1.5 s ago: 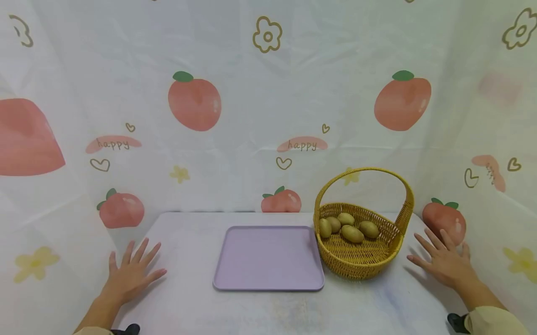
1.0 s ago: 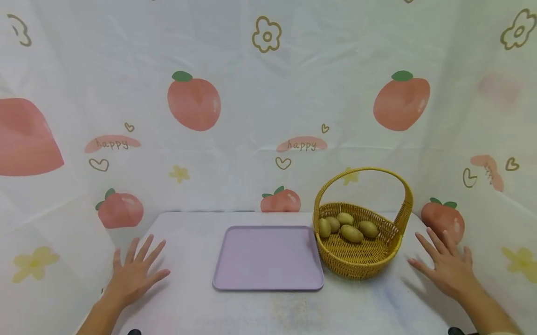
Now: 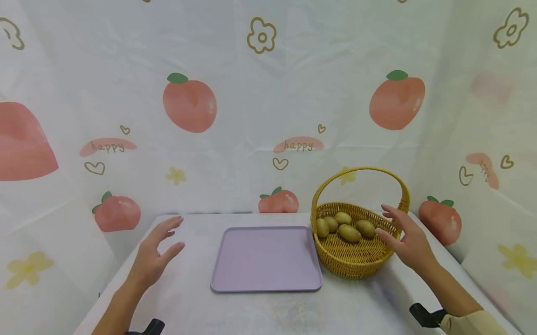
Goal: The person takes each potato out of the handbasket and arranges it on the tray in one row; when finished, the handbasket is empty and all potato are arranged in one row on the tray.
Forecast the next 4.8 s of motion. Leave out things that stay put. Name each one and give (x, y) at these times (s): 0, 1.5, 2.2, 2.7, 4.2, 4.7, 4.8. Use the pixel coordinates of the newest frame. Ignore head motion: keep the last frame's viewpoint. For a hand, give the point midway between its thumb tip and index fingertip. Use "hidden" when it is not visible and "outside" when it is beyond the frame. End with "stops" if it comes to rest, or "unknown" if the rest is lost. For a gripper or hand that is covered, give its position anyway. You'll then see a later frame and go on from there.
yellow-brown potato: (349, 234) (345, 234) (343, 225) (340, 228) (254, 253) (232, 260) (228, 261)
left hand: (178, 234) (216, 268) (213, 273) stops
right hand: (379, 220) (342, 237) (339, 228) (336, 230) (246, 257) (224, 264) (220, 264)

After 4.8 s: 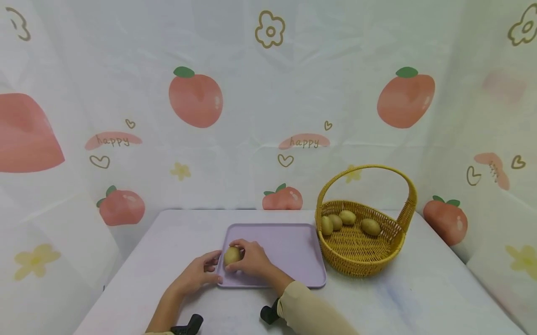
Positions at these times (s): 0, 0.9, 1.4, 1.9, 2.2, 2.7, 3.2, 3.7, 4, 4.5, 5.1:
right hand: (224, 260) (226, 262) (251, 260) (293, 239) (319, 221) (339, 203) (338, 212) (340, 223) (343, 225) (343, 217) (333, 220)

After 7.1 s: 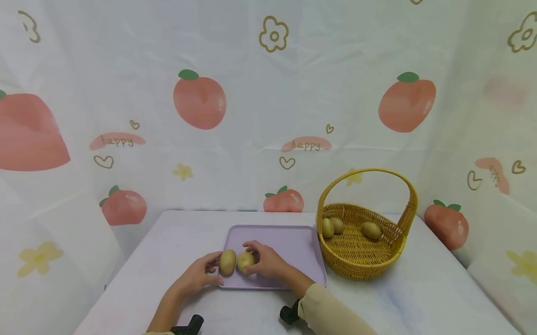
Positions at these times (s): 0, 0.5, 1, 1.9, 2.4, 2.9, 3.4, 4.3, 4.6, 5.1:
brownish potato: (336, 225) (336, 225) (336, 225) (336, 225) (336, 225) (336, 224) (339, 227) (324, 229) (301, 236) (269, 254)
right hand: (240, 261) (237, 264) (250, 256) (326, 215) (334, 213) (330, 231) (336, 231) (316, 231) (294, 236) (263, 255)

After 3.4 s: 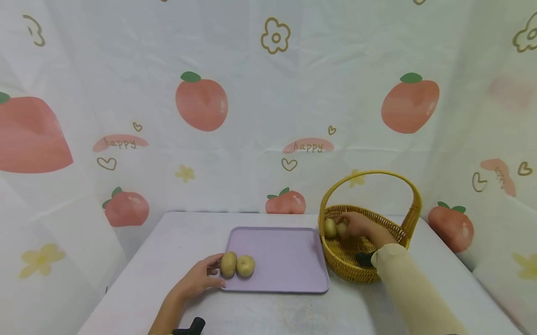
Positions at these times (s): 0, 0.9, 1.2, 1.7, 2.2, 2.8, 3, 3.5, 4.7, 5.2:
brownish potato: (341, 229) (326, 231) (304, 238) (271, 256) (264, 265) stops
right hand: (339, 233) (319, 233) (296, 238) (265, 257) (256, 264) (266, 257) (278, 249) (314, 233) (334, 221) (333, 219)

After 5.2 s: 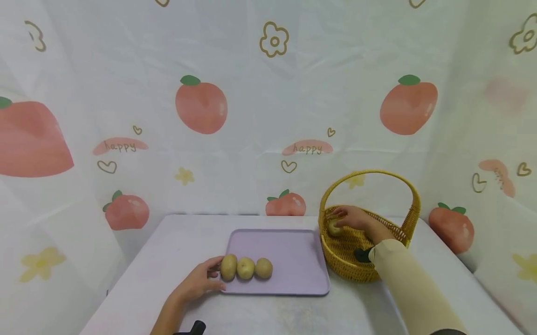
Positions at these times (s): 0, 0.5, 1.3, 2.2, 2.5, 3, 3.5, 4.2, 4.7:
yellow potato: (335, 227) (333, 228) (335, 234) (341, 226) (337, 234) (305, 250) (283, 266) stops
right hand: (333, 221) (329, 229) (332, 239) (334, 229) (329, 238) (296, 254) (275, 267) (278, 265) (306, 244)

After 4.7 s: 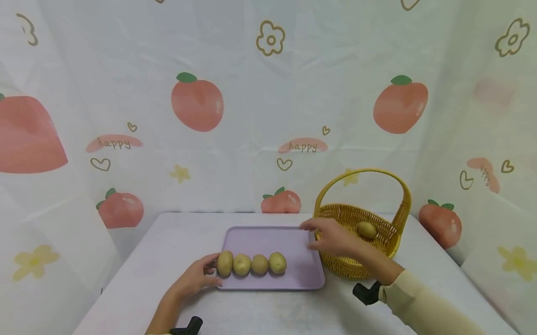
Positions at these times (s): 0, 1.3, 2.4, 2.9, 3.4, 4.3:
yellow-brown potato: (366, 230) (366, 230) (348, 224) (340, 227) (321, 240) (293, 260)
right hand: (301, 239) (350, 216) (341, 229) (333, 229) (312, 242) (287, 262)

